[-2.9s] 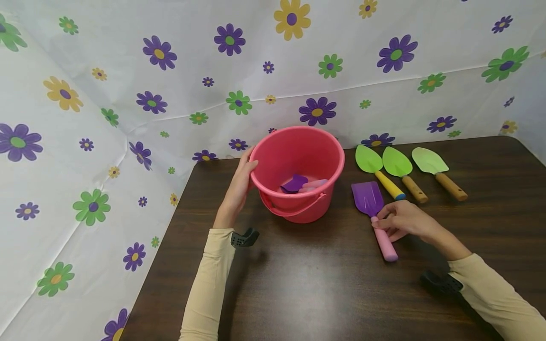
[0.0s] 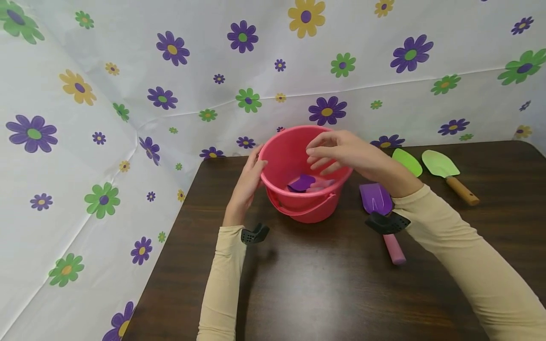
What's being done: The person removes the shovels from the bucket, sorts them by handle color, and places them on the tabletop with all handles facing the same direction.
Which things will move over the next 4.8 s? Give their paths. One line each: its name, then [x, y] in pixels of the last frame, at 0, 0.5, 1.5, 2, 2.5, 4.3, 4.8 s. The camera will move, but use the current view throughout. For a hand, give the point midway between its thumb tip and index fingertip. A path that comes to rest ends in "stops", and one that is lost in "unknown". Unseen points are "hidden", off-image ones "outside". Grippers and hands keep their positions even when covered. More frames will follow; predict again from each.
purple shovel with pink handle: [313, 183] [313, 183] [313, 183] [313, 183] [310, 180] [310, 168] [313, 162]
right hand: [309, 153] [300, 161] [301, 175] [304, 180] [314, 180] [312, 163] unknown

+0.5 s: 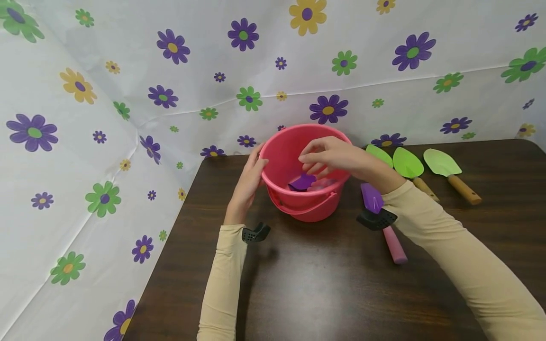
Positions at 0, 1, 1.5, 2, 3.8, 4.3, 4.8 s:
purple shovel with pink handle: [313, 182] [313, 182] [313, 182] [311, 179] [311, 167] [314, 161] [317, 155]
right hand: [301, 160] [302, 174] [305, 179] [315, 179] [313, 162] unknown

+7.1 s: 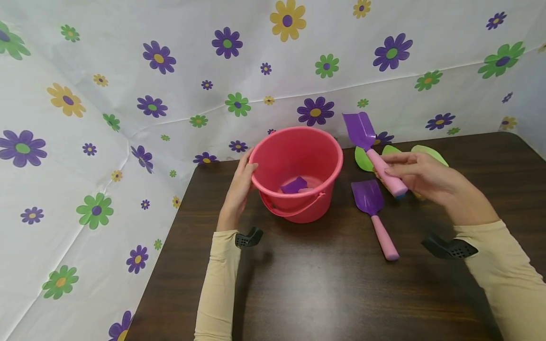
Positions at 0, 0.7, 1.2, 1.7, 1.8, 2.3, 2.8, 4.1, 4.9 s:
purple shovel with pink handle: [371, 153] [395, 170] [405, 184] [410, 190] [410, 192] [404, 199] stops
right hand: [384, 164] [404, 179] [417, 191] [424, 197] [424, 199] [416, 207] [415, 211] [418, 202] [394, 170]

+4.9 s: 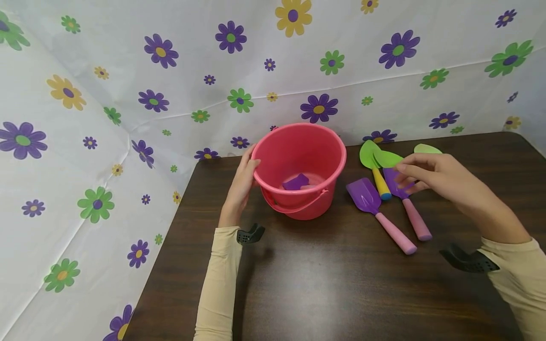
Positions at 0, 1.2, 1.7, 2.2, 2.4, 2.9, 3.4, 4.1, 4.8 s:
right hand: [399, 169] [330, 141] [300, 151] [285, 161] [283, 168] [285, 178] [292, 183] [302, 186] [301, 187]

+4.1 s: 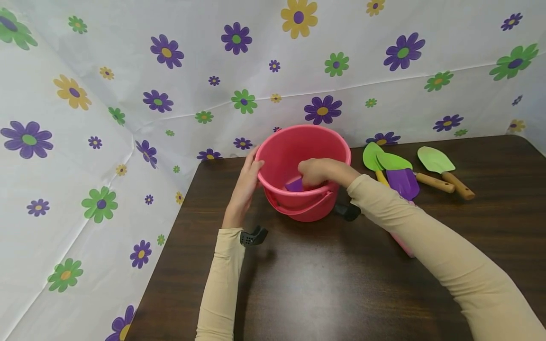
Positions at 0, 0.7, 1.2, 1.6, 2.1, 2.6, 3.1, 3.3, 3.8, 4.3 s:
purple shovel with pink handle: [299, 187] [300, 185] [300, 184] [300, 183] [300, 184] [297, 182] [300, 175] [301, 170] [304, 158] [311, 145]
right hand: [306, 187] [305, 188] [306, 186] [303, 185] [299, 185] [295, 183] [299, 169] [303, 161] [314, 149] [322, 141]

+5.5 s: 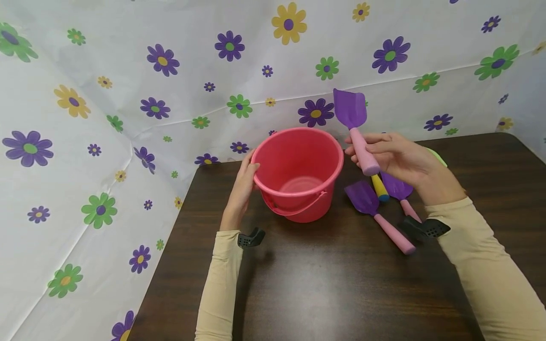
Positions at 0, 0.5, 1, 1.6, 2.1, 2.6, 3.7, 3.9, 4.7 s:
purple shovel with pink handle: [355, 132] [376, 141] [400, 151] [420, 177] [437, 184] [453, 188] [446, 198] [445, 199] hidden
right hand: [358, 140] [382, 151] [407, 163] [430, 188] [444, 193] [459, 196] [459, 205] [457, 207] unknown

